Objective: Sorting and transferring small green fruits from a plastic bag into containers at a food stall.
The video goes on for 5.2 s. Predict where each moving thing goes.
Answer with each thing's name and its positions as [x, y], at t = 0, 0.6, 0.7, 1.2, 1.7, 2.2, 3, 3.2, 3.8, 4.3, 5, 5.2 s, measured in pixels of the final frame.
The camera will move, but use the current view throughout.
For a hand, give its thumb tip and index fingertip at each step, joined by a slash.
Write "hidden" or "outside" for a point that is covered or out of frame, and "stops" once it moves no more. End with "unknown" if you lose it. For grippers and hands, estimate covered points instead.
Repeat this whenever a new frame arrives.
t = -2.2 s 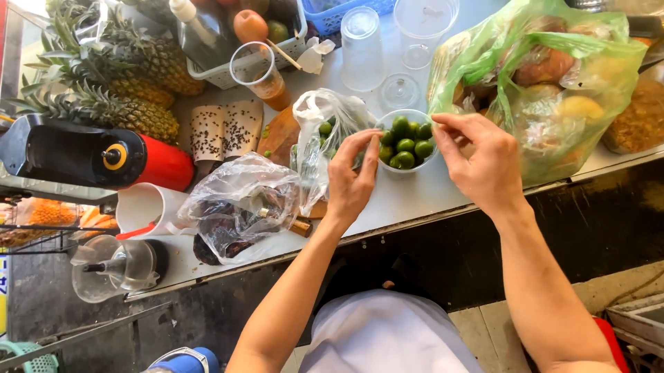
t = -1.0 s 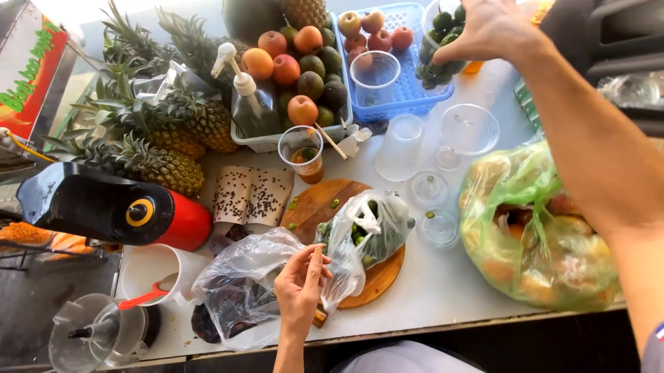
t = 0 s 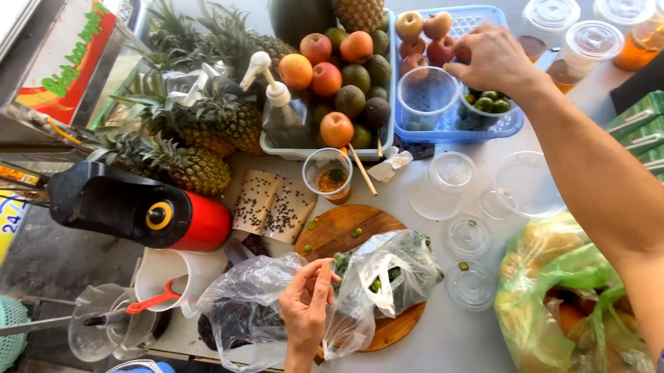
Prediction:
clear plastic cup: [426, 98] [431, 95] [429, 97] [449, 82] [450, 184] [383, 176] [418, 120] [438, 92] [441, 102] [484, 96] stops
empty clear plastic bag: [249, 309] [249, 309] [249, 309] [249, 309] [249, 309] [249, 309] [249, 309] [249, 309] [249, 309] [302, 325] outside outside
few small green fruits: hidden hidden hidden [412, 115] [409, 207] [492, 82] hidden hidden hidden hidden hidden hidden
left hand: [328, 273]/[332, 261] [315, 267]/[320, 258] [315, 265]/[320, 256] [347, 215]/[348, 194] [403, 184]/[397, 161] [322, 187]/[336, 167] [338, 168]/[359, 150] [338, 202]/[359, 188] [277, 313]/[211, 297] [295, 339]/[286, 322] outside outside
right hand: [444, 87]/[458, 56] [425, 121]/[414, 115] [427, 124]/[417, 117] [429, 125]/[411, 111] [424, 209]/[402, 190] [498, 89]/[489, 65] [449, 118]/[432, 105] [463, 86]/[461, 76] [451, 83]/[461, 90] [325, 358]/[300, 293] outside outside

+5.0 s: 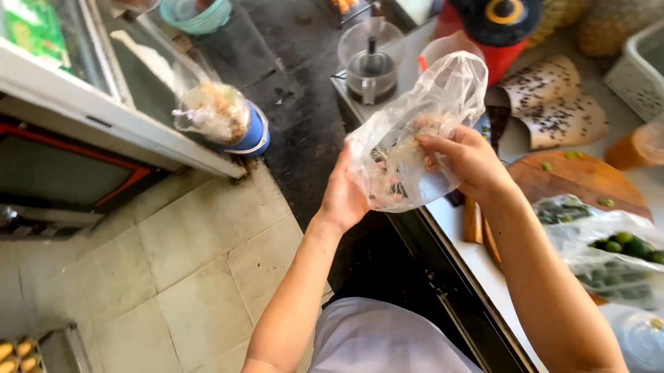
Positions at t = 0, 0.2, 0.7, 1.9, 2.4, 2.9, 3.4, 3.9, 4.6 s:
empty clear plastic bag: [417, 135] [342, 158] [203, 167] hidden hidden hidden hidden hidden hidden
clear plastic bag of small green fruits: [607, 254] [607, 254] [607, 254] [607, 254] outside outside [641, 260] [617, 253] [618, 261]
left hand: [343, 141]/[383, 141] [326, 155]/[329, 142] [224, 182]/[228, 176] [301, 152]/[318, 144] outside outside outside outside/[642, 207] [662, 255]/outside
right hand: [425, 140]/[416, 126] [353, 166]/[360, 125] [235, 174]/[231, 159] [393, 139]/[395, 119] outside outside outside outside outside

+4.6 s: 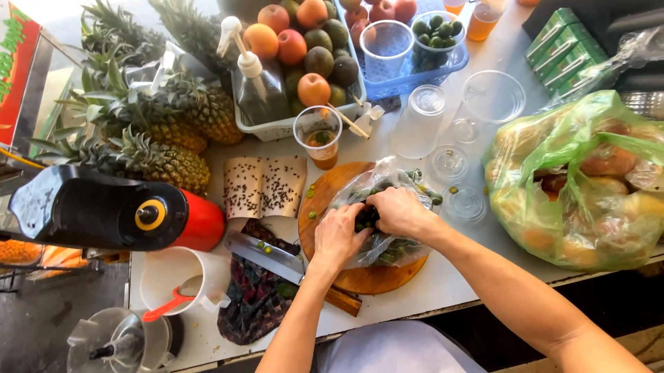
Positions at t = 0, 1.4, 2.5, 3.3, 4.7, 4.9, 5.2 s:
clear plastic bag of small green fruits: [386, 216] [374, 209] [376, 228] [377, 223] [375, 229] stops
handful of small green fruits: hidden hidden [363, 222] [381, 37] hidden hidden hidden
left hand: [368, 232]/[362, 205] [368, 228]/[356, 209] [363, 247]/[347, 215] [363, 246]/[346, 214] [342, 251]/[329, 244] [340, 249]/[335, 237] [345, 246]/[337, 236]
right hand: [381, 221]/[374, 210] [362, 44]/[369, 48] [371, 225]/[354, 212] [375, 58]/[367, 35] [358, 238]/[343, 215] [356, 237]/[341, 216] [362, 234]/[349, 215]

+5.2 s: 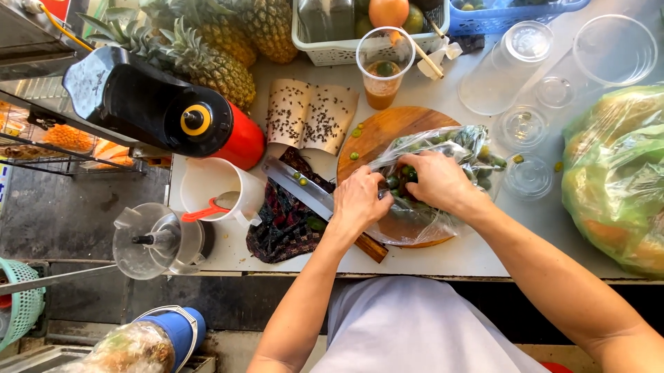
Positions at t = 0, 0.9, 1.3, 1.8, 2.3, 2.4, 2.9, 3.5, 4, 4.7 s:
clear plastic bag of small green fruits: [431, 181] [432, 184] [436, 184] [414, 176] [417, 173] [415, 173] [430, 181] [428, 183] [419, 185] [421, 177]
handful of small green fruits: [408, 174] outside hidden hidden hidden hidden hidden hidden hidden hidden
handful of small green fruits: hidden hidden hidden hidden hidden hidden hidden hidden [398, 176] [438, 129]
few small green fruits: hidden hidden hidden hidden hidden hidden hidden [394, 164] [391, 156] [380, 150]
left hand: [390, 197]/[383, 184] [399, 179]/[386, 171] [399, 180]/[387, 171] [393, 165]/[385, 137] [399, 171]/[385, 144] [400, 170]/[392, 138] [401, 173]/[411, 147] [397, 174]/[402, 154] [392, 164]/[391, 148] [385, 158]/[383, 146]
right hand: [411, 188]/[401, 165] outside [441, 41]/[435, 36] [426, 158]/[417, 137] [414, 162]/[393, 137] [412, 162]/[395, 138] [433, 188]/[425, 177] [428, 195]/[404, 185] [393, 185]/[390, 168] [427, 139]/[422, 119]

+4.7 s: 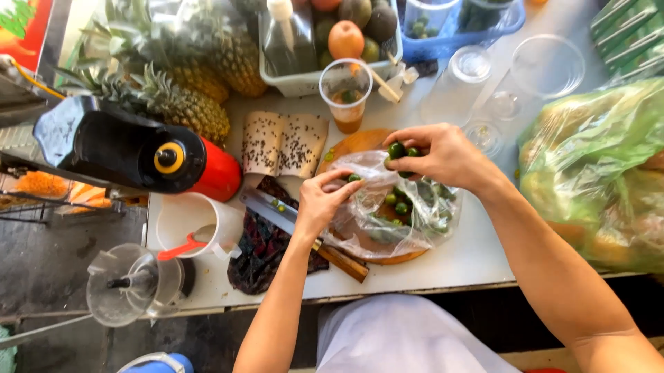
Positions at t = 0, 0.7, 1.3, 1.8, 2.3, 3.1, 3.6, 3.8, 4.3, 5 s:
clear plastic bag of small green fruits: [399, 205] [399, 205] [399, 205] [390, 199] [413, 183] [407, 184] [406, 185] [405, 184] [409, 184] [410, 180]
handful of small green fruits: [402, 155] outside hidden hidden hidden hidden hidden hidden hidden hidden
few small green fruits: [353, 178] [408, 20] hidden hidden hidden hidden hidden hidden hidden hidden
handful of small green fruits: hidden hidden hidden hidden hidden hidden hidden [412, 179] [444, 69] hidden
left hand: [358, 185]/[355, 175] [424, 29]/[415, 10] outside [368, 130]/[371, 134] [412, 175]/[425, 131] [405, 164]/[420, 138] [393, 174]/[403, 152] [398, 175]/[407, 146] [394, 164]/[402, 149] [391, 157]/[390, 139]
right hand: [392, 166]/[386, 147] outside outside [383, 194]/[375, 195] [451, 171]/[444, 148] [423, 184]/[427, 161] [413, 190]/[408, 164] [415, 190]/[408, 166] [433, 90]/[426, 67] outside

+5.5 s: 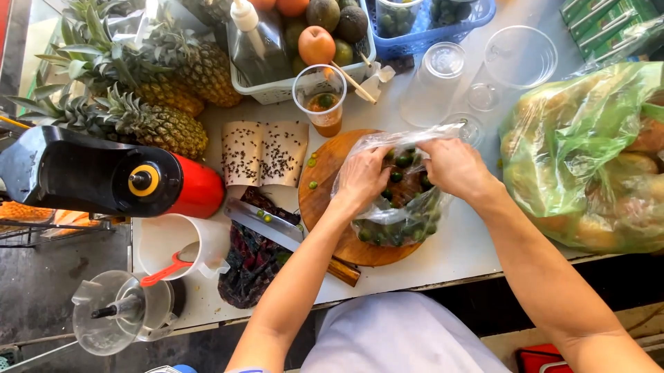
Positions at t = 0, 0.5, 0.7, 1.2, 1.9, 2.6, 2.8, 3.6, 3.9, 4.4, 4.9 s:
clear plastic bag of small green fruits: [399, 189] [402, 187] [399, 189] [394, 191] [394, 192] [387, 194] [389, 192] [389, 188] [378, 198] [388, 193] [388, 193]
few small green fruits: hidden hidden hidden [377, 177] [371, 174] [366, 189] [370, 187] [369, 190] [360, 142] outside hidden
handful of small green fruits: hidden hidden hidden [414, 164] [411, 168] [399, 171] [392, 180] [385, 182] [397, 181] [422, 179] outside
left hand: [387, 169]/[390, 146] [408, 168]/[405, 145] [404, 173]/[400, 153] [378, 186]/[376, 168] [373, 185]/[372, 170] [368, 198]/[375, 187] [373, 193]/[378, 177] [368, 200]/[373, 184] [373, 151]/[371, 131] outside outside
right hand: [429, 163]/[420, 153] [421, 156]/[417, 143] [417, 160]/[412, 141] [414, 173]/[400, 155] [404, 172]/[400, 164] [388, 176]/[384, 162] [385, 184]/[380, 169] [383, 195]/[372, 177] [380, 201]/[373, 197] [417, 193]/[400, 172] outside

